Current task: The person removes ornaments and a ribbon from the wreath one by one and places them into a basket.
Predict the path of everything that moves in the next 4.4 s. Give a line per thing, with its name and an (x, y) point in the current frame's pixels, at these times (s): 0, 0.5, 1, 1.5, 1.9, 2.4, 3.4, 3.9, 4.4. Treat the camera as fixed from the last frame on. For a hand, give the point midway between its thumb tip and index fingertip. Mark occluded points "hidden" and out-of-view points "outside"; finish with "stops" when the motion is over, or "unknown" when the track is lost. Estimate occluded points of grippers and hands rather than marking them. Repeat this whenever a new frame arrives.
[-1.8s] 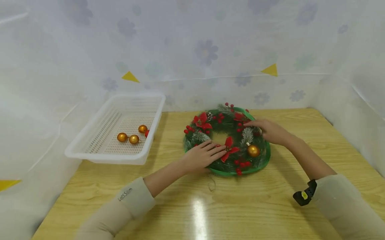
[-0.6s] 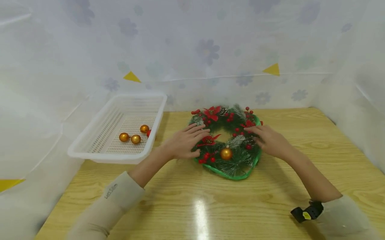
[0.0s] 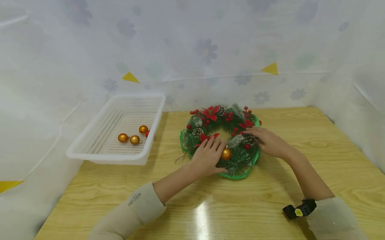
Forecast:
gold ball ornament: (226, 154) (218, 152) (206, 148) (206, 148) (206, 148) (209, 143) (224, 135) (221, 128) (198, 118)
left hand: (228, 156) (215, 151) (206, 147) (210, 146) (212, 148) (213, 145) (228, 135) (225, 129) (202, 119)

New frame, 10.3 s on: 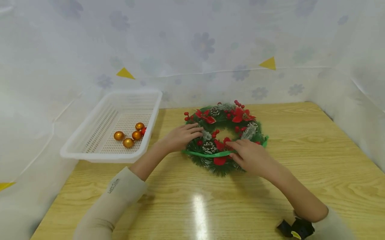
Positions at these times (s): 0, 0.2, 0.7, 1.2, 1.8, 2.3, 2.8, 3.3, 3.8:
green ribbon: (212, 155) (211, 156) (182, 146) (181, 141) (183, 146) (181, 144) (179, 140) (172, 127) (162, 126)
left hand: (199, 136) (204, 134) (224, 156) (222, 157) (191, 121) (186, 127) (180, 127) (170, 117) (157, 117)
right hand: (231, 149) (239, 132) (256, 125) (258, 129) stops

